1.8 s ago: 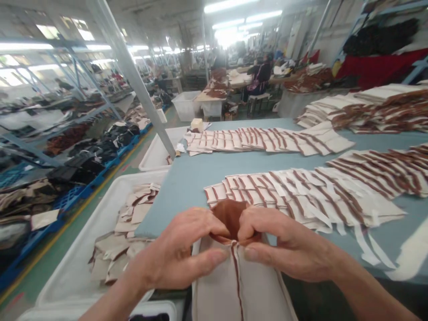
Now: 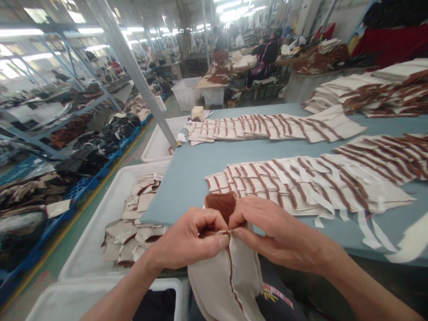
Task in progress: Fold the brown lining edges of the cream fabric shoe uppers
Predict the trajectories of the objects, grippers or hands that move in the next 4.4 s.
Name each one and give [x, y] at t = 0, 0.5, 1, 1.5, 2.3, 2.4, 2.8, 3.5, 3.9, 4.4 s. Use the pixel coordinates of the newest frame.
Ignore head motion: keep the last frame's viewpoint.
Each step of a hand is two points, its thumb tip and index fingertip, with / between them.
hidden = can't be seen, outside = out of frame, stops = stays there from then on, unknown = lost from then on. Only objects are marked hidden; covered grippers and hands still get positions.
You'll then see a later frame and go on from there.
cream shoe upper with brown lining: [226, 266] [227, 269] [240, 270] [249, 264] [225, 259] [230, 254] [222, 254] [247, 265] [249, 269] [253, 269]
left hand: [229, 241]/[219, 246] [215, 229]/[215, 244] [222, 247]/[234, 243] [222, 255]/[238, 232] [237, 244]/[214, 252] [220, 234]/[202, 250] [191, 213]/[174, 231] [229, 227]/[229, 239] [236, 230]/[233, 244] [258, 237]/[243, 247]
right hand: [235, 228]/[239, 239] [232, 234]/[243, 241] [230, 248]/[246, 250] [233, 227]/[257, 240] [241, 227]/[257, 246] [249, 217]/[259, 235] [245, 234]/[260, 242] [239, 234]/[255, 241] [244, 227]/[260, 241] [252, 231]/[271, 239]

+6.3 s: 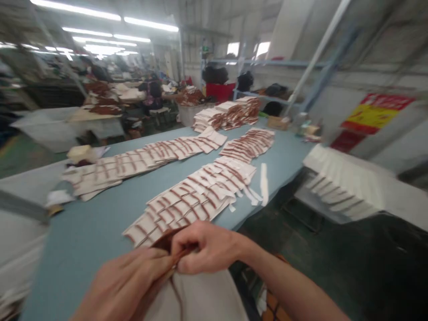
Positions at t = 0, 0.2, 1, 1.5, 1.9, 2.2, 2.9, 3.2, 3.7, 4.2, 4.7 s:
cream shoe upper with brown lining: [191, 290] [174, 303] [160, 290] [163, 304] outside outside outside [173, 312] outside [177, 313] [177, 309]
left hand: [164, 291]/[179, 278] [145, 287]/[164, 265] [127, 280]/[137, 284] [155, 282]/[137, 317] outside outside [144, 304]/outside [152, 294]/[163, 312] [150, 291]/outside [144, 314]/[153, 320] [141, 306]/[152, 318]
right hand: [178, 275]/[179, 271] [166, 273]/[175, 269] [148, 264]/[156, 275] [147, 273]/[166, 280] [155, 249]/[166, 264] [161, 275]/[170, 277] [158, 293]/[163, 289] [152, 307]/[172, 280] [157, 291]/[167, 288] [153, 286]/[163, 281] [148, 289]/[158, 280]

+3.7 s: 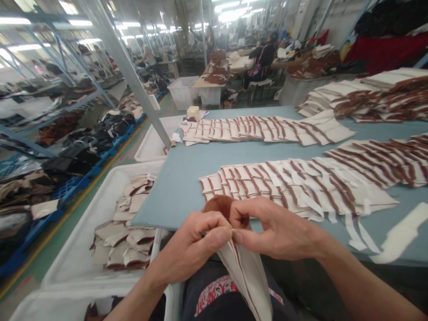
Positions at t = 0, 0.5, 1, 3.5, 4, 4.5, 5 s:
cream shoe upper with brown lining: [242, 263] [242, 260] [240, 256] hidden [215, 210] [214, 214] [213, 220]
white fabric strip: hidden hidden hidden [264, 165] [246, 205] [219, 214] [228, 222]
left hand: [235, 229]/[227, 250] [219, 237]/[221, 246] [216, 230]/[218, 243] unknown
right hand: [234, 231]/[244, 237] [226, 224]/[236, 228] [220, 223]/[229, 223] [261, 169]/[263, 169] [243, 195]/[228, 183] [218, 207]/[216, 215] [236, 218]/[232, 222]

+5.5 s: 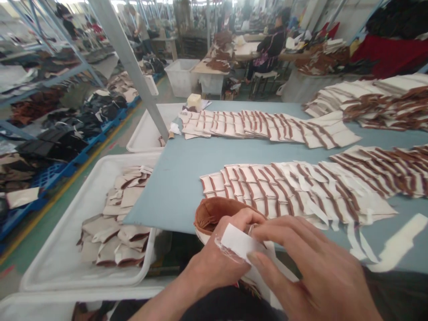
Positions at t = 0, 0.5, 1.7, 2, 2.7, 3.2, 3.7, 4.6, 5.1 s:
cream shoe upper with brown lining: [231, 239] [231, 242] [256, 247] [255, 245] [245, 234] [232, 228] [267, 281] [255, 292] [270, 299]
white fabric strip: [249, 250] [253, 274] [275, 257] [272, 257] [260, 249] [259, 248] [296, 295] [250, 315] [256, 313]
left hand: [266, 244]/[269, 238] [253, 254]/[270, 247] [258, 227]/[265, 226] [253, 223]/[261, 227] [248, 232]/[264, 219] [240, 231]/[247, 201] [256, 253]/[272, 216] [225, 264]/[244, 267] [238, 262]/[267, 267]
right hand: [258, 242]/[257, 240] [236, 232]/[229, 237] [263, 225]/[258, 233] [259, 219]/[255, 228] [254, 218]/[249, 222] [248, 222]/[249, 220] unknown

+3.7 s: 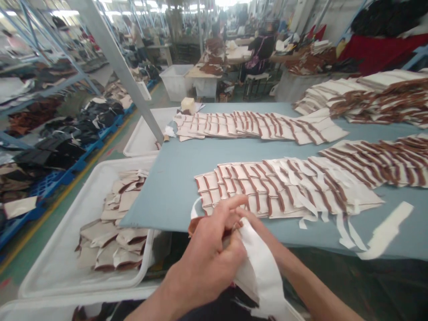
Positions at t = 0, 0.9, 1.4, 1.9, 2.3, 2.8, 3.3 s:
cream shoe upper with brown lining: [241, 259] [231, 259] [238, 262] [231, 243] [232, 252] [232, 250] [232, 248]
white fabric strip: [264, 267] [225, 287] [226, 282] [234, 255] [236, 272] [232, 278] [227, 286]
left hand: [234, 236]/[248, 203] [206, 247]/[221, 248] [216, 243]/[237, 243] [211, 227]/[225, 219] [227, 227]/[223, 239] unknown

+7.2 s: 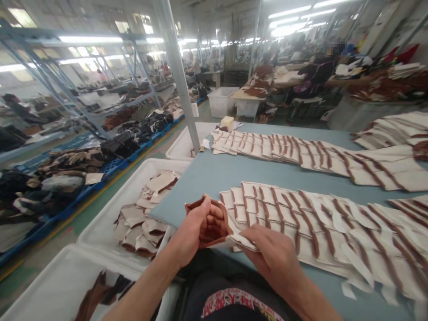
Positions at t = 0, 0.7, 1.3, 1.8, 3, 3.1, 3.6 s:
cream shoe upper with brown lining: [217, 227] [301, 288] [313, 288] [293, 264] [265, 238] [267, 239] [293, 262]
left hand: [212, 199]/[222, 225] [293, 279]/[298, 298] [300, 271]/[304, 290] [290, 249]/[289, 263] [265, 230]/[263, 242] [262, 230]/[262, 244] [268, 241]/[260, 258]
right hand: [242, 236]/[239, 239] [300, 282]/[311, 295] [299, 262]/[316, 282] [297, 251]/[297, 260] [273, 237]/[272, 243] [273, 237]/[274, 242] [279, 236]/[272, 246]

